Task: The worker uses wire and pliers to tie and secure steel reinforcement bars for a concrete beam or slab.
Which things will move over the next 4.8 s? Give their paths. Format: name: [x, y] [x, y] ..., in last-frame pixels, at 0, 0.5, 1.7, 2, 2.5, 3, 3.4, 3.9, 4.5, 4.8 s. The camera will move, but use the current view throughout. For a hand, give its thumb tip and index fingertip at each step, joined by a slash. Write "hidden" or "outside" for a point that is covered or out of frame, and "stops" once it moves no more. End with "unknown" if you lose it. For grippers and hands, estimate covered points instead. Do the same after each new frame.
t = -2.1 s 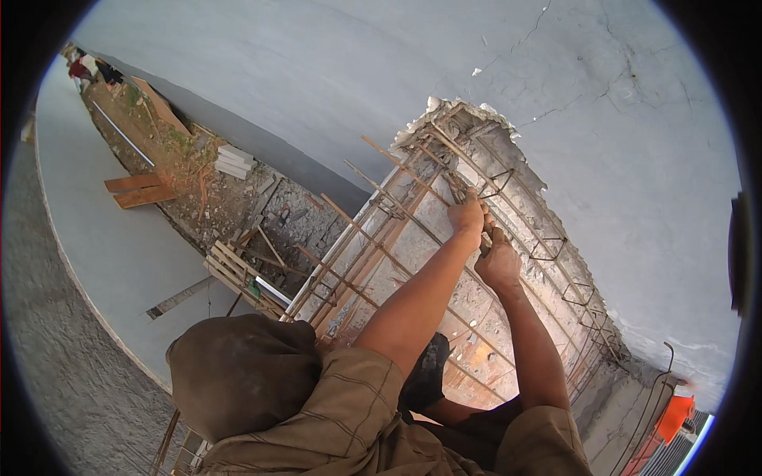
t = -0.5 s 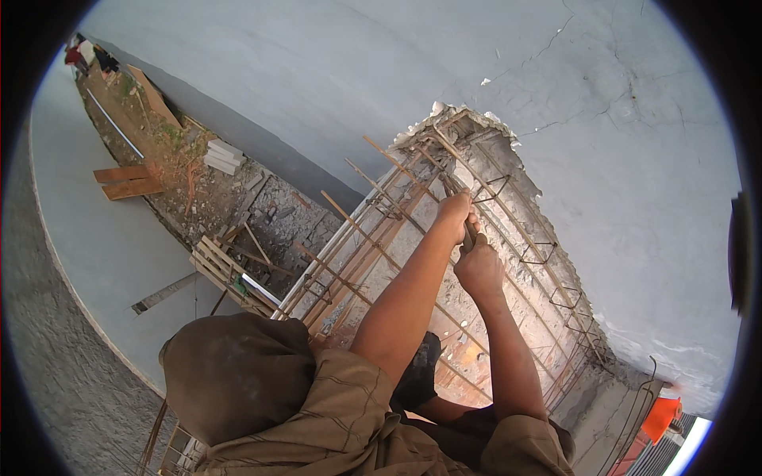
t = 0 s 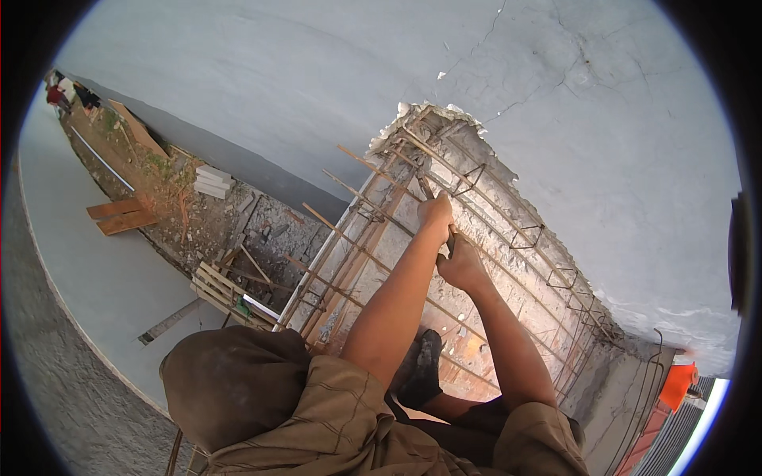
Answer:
long-handled steel pliers: [438, 215] [493, 266] [460, 287] stops
single thin tie wire: hidden hidden [481, 263] [486, 257] [478, 263] [473, 259] [480, 179] [427, 143] [424, 143] hidden
left hand: [446, 192]/[452, 207] [483, 239]/[483, 248] [484, 258]/[479, 260] [486, 260]/[481, 265] [392, 135]/[402, 136] [393, 130]/[407, 133] [393, 132]/[408, 134] [403, 139]/[411, 139] [410, 137]/[414, 135] [375, 138]/[382, 136]
right hand: [439, 249]/[450, 246] [497, 300]/[502, 295] [478, 271]/[473, 269] [476, 270]/[473, 268] [481, 273]/[476, 275] [478, 274]/[474, 276] [494, 187]/[492, 186] [440, 146]/[438, 147] [435, 145]/[435, 139] [388, 134]/[390, 129]

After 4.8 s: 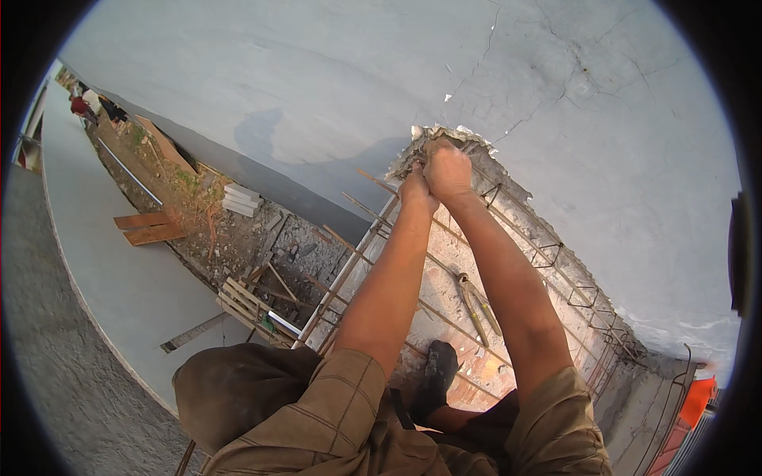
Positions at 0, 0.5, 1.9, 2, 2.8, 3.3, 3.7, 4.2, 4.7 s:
left hand: [413, 162]/[419, 160] [438, 165]/[445, 171] [438, 162]/[436, 173] [436, 164]/[434, 173] [444, 172]/[437, 174] [441, 177]/[439, 171] [438, 167]/[430, 172] [428, 162]/[429, 164] [436, 164]/[436, 163]
right hand: [424, 158]/[425, 154] [452, 158]/[452, 156] [440, 177]/[438, 176] [439, 177]/[437, 175] [442, 172]/[436, 171] [434, 180]/[437, 165] [436, 190]/[436, 169] [467, 275]/[472, 245] [487, 319]/[490, 290]

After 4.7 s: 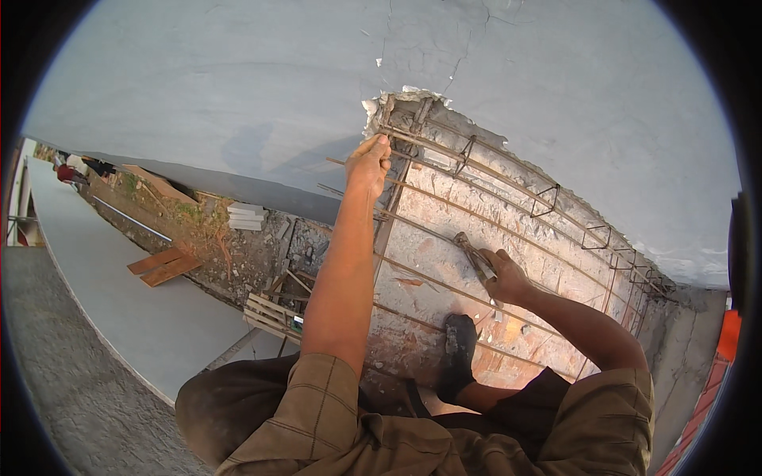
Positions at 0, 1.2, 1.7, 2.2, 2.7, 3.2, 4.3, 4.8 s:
long-handled steel pliers: [480, 262] [397, 191] [387, 187] [394, 194] [395, 190] [387, 191] [389, 197] [390, 204]
left hand: [384, 137]/[385, 137] [372, 140]/[380, 139] [372, 142]/[382, 145] [369, 145]/[379, 144] [373, 148]/[376, 147] [370, 148]/[378, 147] [397, 160]/[380, 170] [406, 161]/[406, 176]
right hand: [486, 281]/[482, 250] [401, 208]/[375, 175] [389, 201]/[363, 172] [390, 202]/[369, 174] [394, 201]/[369, 170] [380, 196]/[368, 171] [370, 219]/[371, 221] [384, 210]/[365, 217]

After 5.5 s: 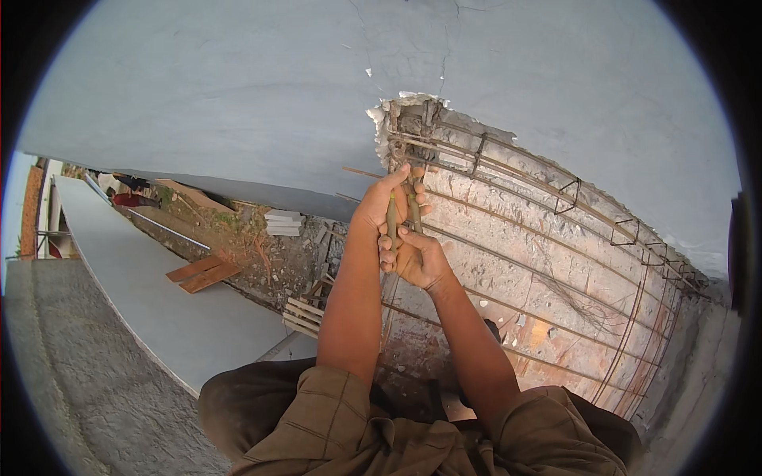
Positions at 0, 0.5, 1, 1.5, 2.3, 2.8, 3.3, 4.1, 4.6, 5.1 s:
long-handled steel pliers: [402, 208] [428, 193] [454, 192] [421, 210] [440, 197] [419, 206] [420, 204] [421, 202] [449, 233] [486, 245]
bundle of thin tie wires: [567, 294] [567, 294] [567, 294] [567, 294] [567, 294] [567, 294] [567, 294] [567, 294] [567, 294] [551, 297]
left hand: [408, 161]/[422, 173] [425, 157]/[429, 168] [435, 155]/[450, 166] [429, 166]/[439, 180] [435, 165]/[446, 179] [421, 162]/[435, 177] [421, 161]/[428, 178] [411, 184]/[428, 192] [471, 190]/[473, 209] [504, 195]/[507, 215]
right hand: [408, 224]/[393, 230] [439, 225]/[443, 214] [457, 227]/[462, 213] [419, 234]/[414, 235] [442, 235]/[449, 220] [419, 233]/[411, 239] [412, 230]/[411, 230] [445, 223]/[455, 225] [582, 297]/[585, 282] [540, 302]/[542, 299]

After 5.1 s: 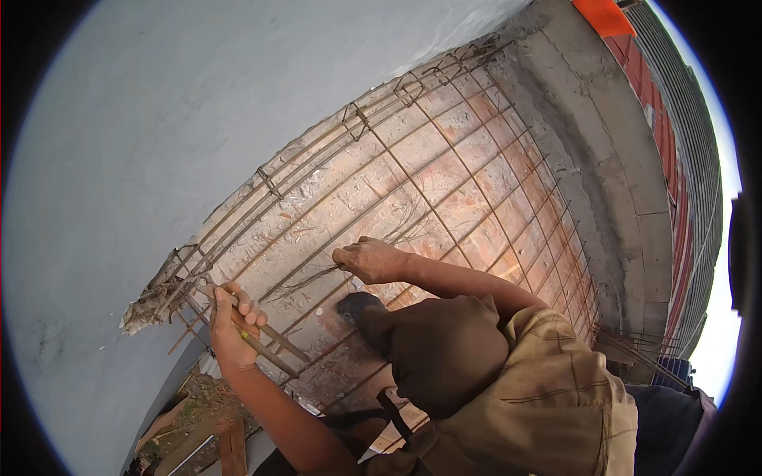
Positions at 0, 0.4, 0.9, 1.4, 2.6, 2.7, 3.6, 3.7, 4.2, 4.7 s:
long-handled steel pliers: [248, 328] outside hidden hidden hidden hidden [586, 99] [570, 107] [494, 115] [471, 135]
bundle of thin tie wires: [339, 265] [373, 239] hidden hidden hidden hidden [583, 60] [564, 73] [525, 80] [501, 83]
left hand: [216, 290]/[235, 289] [201, 462]/[205, 438] unknown
right hand: [346, 265]/[345, 260] [307, 301]/[300, 287] unknown

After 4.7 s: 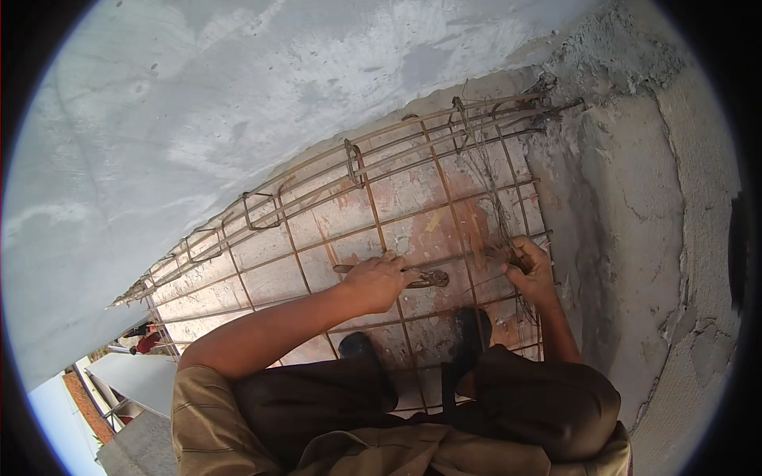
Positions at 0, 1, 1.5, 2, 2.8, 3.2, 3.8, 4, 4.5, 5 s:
bundle of thin tie wires: [495, 208] [470, 238] [440, 283] [416, 303] stops
single thin tie wire: hidden [434, 194] [160, 231] [292, 210] [449, 198] [499, 211] [449, 231] [457, 235] [473, 192] [464, 250]
left hand: [391, 286]/[409, 270] [402, 153]/[409, 163] unknown
right hand: [504, 264]/[506, 249] [481, 293]/[483, 281] [480, 321]/[473, 312] [419, 317]/[415, 282] [534, 218]/[532, 222] [501, 236]/[493, 244] [455, 246]/[448, 248] [452, 246]/[444, 250] [440, 291]/[436, 278] [479, 272]/[465, 249]

